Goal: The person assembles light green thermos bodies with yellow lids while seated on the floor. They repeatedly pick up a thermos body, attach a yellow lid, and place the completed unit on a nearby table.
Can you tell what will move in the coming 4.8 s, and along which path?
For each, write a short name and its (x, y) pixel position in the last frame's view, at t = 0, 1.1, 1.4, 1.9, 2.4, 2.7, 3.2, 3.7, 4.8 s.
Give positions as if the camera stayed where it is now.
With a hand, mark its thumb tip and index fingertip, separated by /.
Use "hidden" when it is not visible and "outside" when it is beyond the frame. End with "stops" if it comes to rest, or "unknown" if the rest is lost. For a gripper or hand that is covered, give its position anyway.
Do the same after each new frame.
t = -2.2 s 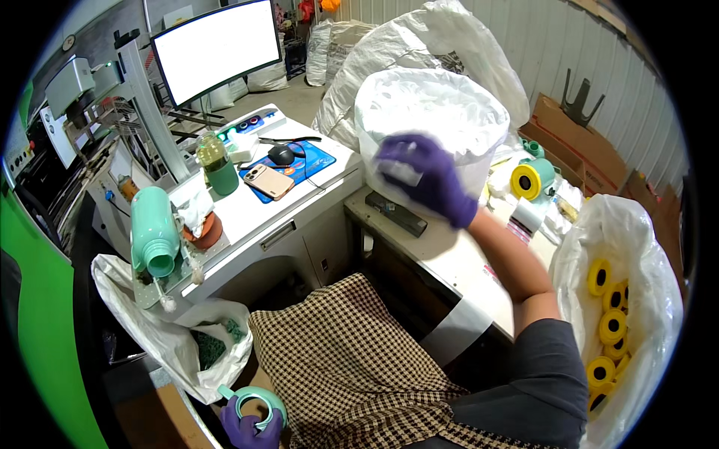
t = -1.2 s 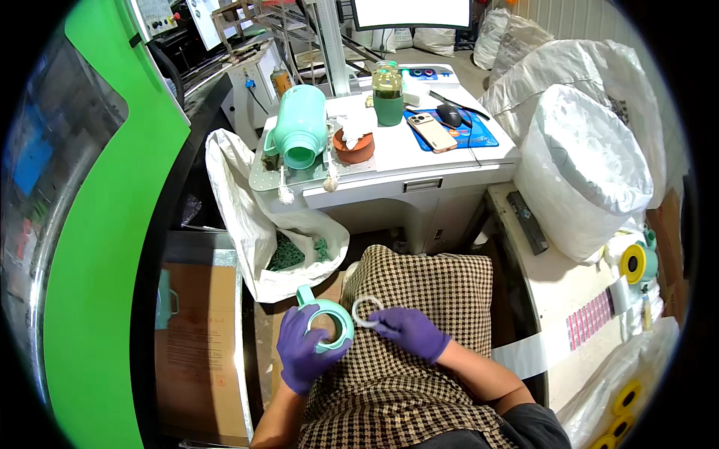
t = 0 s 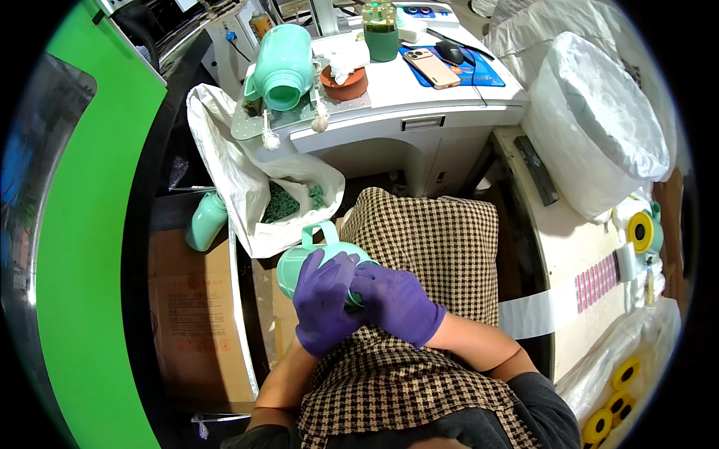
light green thermos body: (318, 267) (409, 260) (415, 257) (414, 257) (408, 261) (400, 248) (218, 235) (284, 63) (292, 61)
light green thermos body: (282, 66) (282, 66) (282, 66) (282, 66) (282, 66) (282, 66) (295, 66) (463, 310) (452, 325)
red and white sticker: hidden hidden (576, 279) (475, 239) (435, 229) (399, 196) hidden hidden hidden
left hand: (380, 296)/(358, 261) (386, 330)/(392, 333) (393, 335)/(402, 336) (393, 329)/(419, 344) (391, 330)/(419, 341) (368, 330)/(371, 319) (227, 305)/(200, 301) (307, 113)/(275, 97) (427, 254)/(437, 186)
right hand: (362, 298)/(350, 288) (582, 287)/(589, 284) (572, 283)/(577, 284) (492, 239)/(490, 236) (442, 225)/(449, 218) (457, 180)/(478, 149) (316, 113)/(309, 108) (501, 338)/(510, 315) (431, 353)/(443, 318)

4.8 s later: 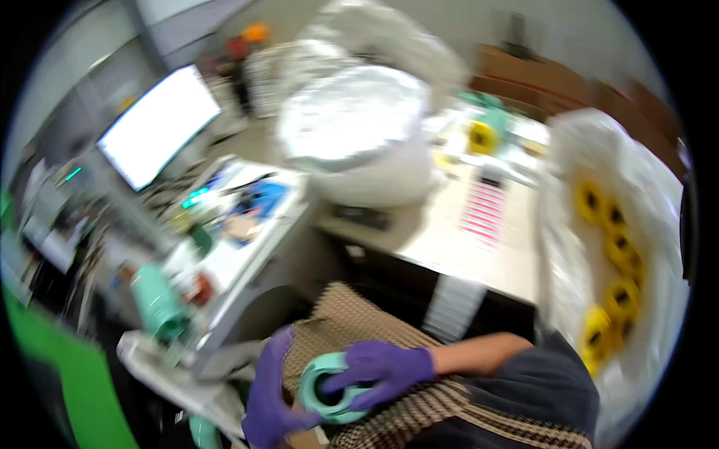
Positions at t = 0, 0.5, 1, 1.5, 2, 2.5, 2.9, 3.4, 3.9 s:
light green thermos body: (335, 387) (327, 369) (312, 350) (294, 340) (310, 372) (312, 364) (317, 363) (328, 360) (525, 59)
yellow lid with black center: hidden hidden (614, 234) (395, 318) (360, 298) (347, 310) (353, 309) (392, 346) (543, 101)
left hand: (288, 363)/(260, 325) (254, 384)/(240, 371) (276, 395)/(263, 380) (260, 395)/(266, 377) (280, 412)/(269, 403) (273, 405)/(271, 395) (286, 401)/(265, 388) (244, 384)/(253, 367) (287, 369)/(294, 367)
right hand: (358, 408)/(333, 386) (554, 204)/(556, 199) (611, 240)/(619, 226) (415, 299)/(402, 279) (372, 308)/(364, 280) (372, 328)/(350, 295) (389, 310)/(351, 289) (388, 327)/(363, 335) (535, 108)/(523, 97)

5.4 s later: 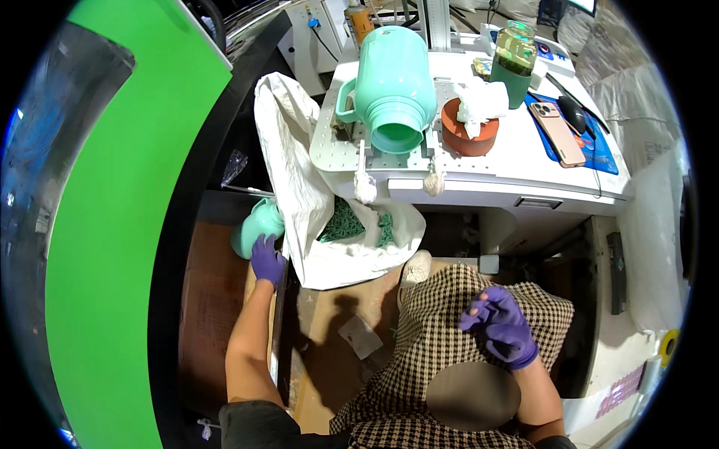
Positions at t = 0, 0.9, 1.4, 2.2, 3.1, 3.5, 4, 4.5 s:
light green thermos body: (258, 228) (244, 258) (329, 354) (402, 387) (374, 373) (383, 359) (393, 365) (399, 382)
translucent white ring: hidden hidden hidden hidden hidden hidden (517, 346) (469, 347)
green plastic sprue: hidden (245, 252) (328, 363) (428, 389) hidden hidden hidden hidden
left hand: (279, 254)/(273, 237) (258, 257)/(242, 249) (351, 370)/(315, 342) (446, 398)/(442, 374) (393, 383)/(376, 368) (392, 369)/(374, 368) (408, 380)/(364, 333) (416, 389)/(390, 359)
right hand: (489, 336)/(483, 296) (478, 308)/(466, 294) (398, 394)/(388, 378) (425, 415)/(432, 390) (463, 296)/(469, 270) unknown

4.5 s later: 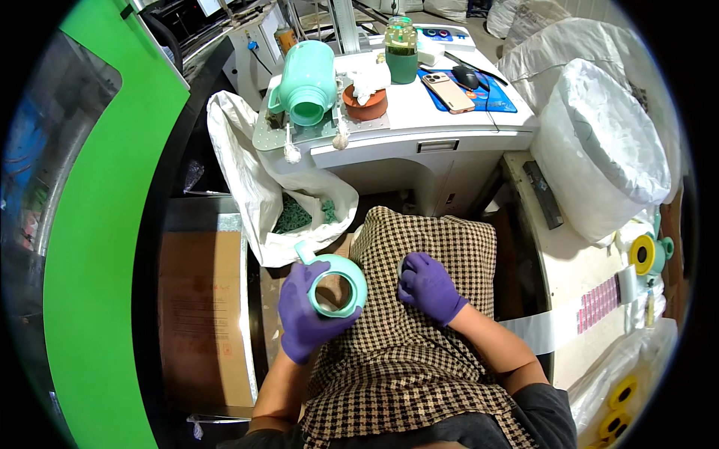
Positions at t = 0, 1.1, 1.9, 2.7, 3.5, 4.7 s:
light green thermos body: (307, 81) (307, 81) (307, 81) (307, 81) (307, 81) (451, 335)
light green thermos body: (335, 287) (341, 279) (416, 274) (416, 279) (355, 251) (301, 79)
red and white sticker: hidden hidden (582, 315) (447, 253) hidden hidden
left hand: (357, 303)/(322, 267) (388, 308)/(364, 268) (390, 353)/(399, 351) (393, 346)/(421, 362) (334, 316)/(318, 300) (324, 115)/(299, 95)
right hand: (402, 286)/(405, 280) (375, 326)/(362, 315) (579, 316)/(584, 318) (461, 245)/(460, 244) (417, 174)/(418, 142) (475, 365)/(487, 340)

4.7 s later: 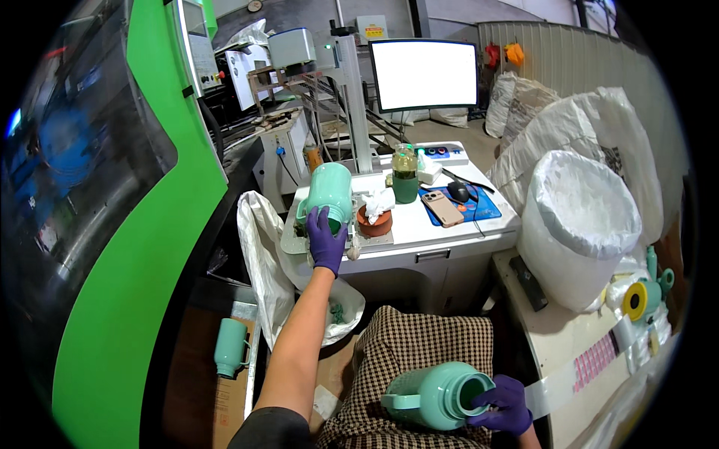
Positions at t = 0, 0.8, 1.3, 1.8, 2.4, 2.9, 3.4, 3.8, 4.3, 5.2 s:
light green thermos body: (440, 396) (441, 392) (378, 345) (384, 349) (377, 349) (396, 353) (419, 357) (422, 351) (405, 359) (406, 389)
yellow lid with black center: hidden hidden hidden hidden (637, 350) (611, 364) (524, 326) (485, 339) (465, 360) (465, 409)
yellow lid with black center: hidden hidden hidden hidden (619, 354) (596, 373) (598, 382) stops
red and white sticker: hidden hidden hidden hidden (381, 383) (411, 388) (448, 391) (438, 395) (425, 400) hidden
left hand: (343, 228)/(325, 209) (405, 410)/(445, 367) (322, 298)/(321, 289) (320, 320)/(328, 308) (329, 346)/(318, 322) unknown
right hand: (465, 425)/(475, 403) (545, 395)/(553, 372) unknown

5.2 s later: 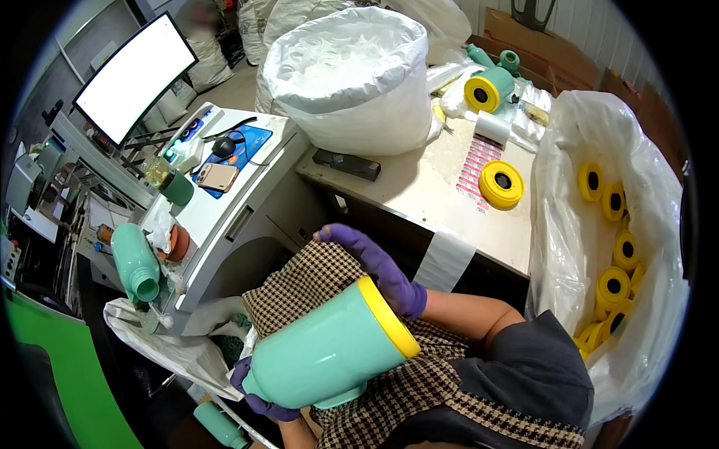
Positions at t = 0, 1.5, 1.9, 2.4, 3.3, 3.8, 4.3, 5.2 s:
light green thermos body: (320, 350) (519, 12) (507, 41) hidden hidden hidden hidden hidden
light green thermos body: (220, 425) (220, 425) (220, 425) (220, 425) (218, 434) outside (252, 386) (253, 384)
yellow lid with black center: (389, 317) (489, 30) hidden hidden hidden hidden hidden hidden
green plastic sprue: hidden hidden hidden hidden outside outside (264, 390) (306, 368)
left hand: (248, 385)/(241, 362) (293, 342)/(292, 333) (281, 346)/(286, 341) (260, 433)/(261, 430) (229, 443)/(230, 448) (240, 446)/outside (284, 382)/(244, 384) (311, 367)/(277, 359)
right hand: (375, 275)/(329, 231) (500, 51)/(489, 45) (354, 160)/(335, 159) (318, 255)/(297, 262) (306, 275)/(291, 284) (294, 313)/(283, 309) (303, 399)/(271, 395) (313, 367)/(316, 368)

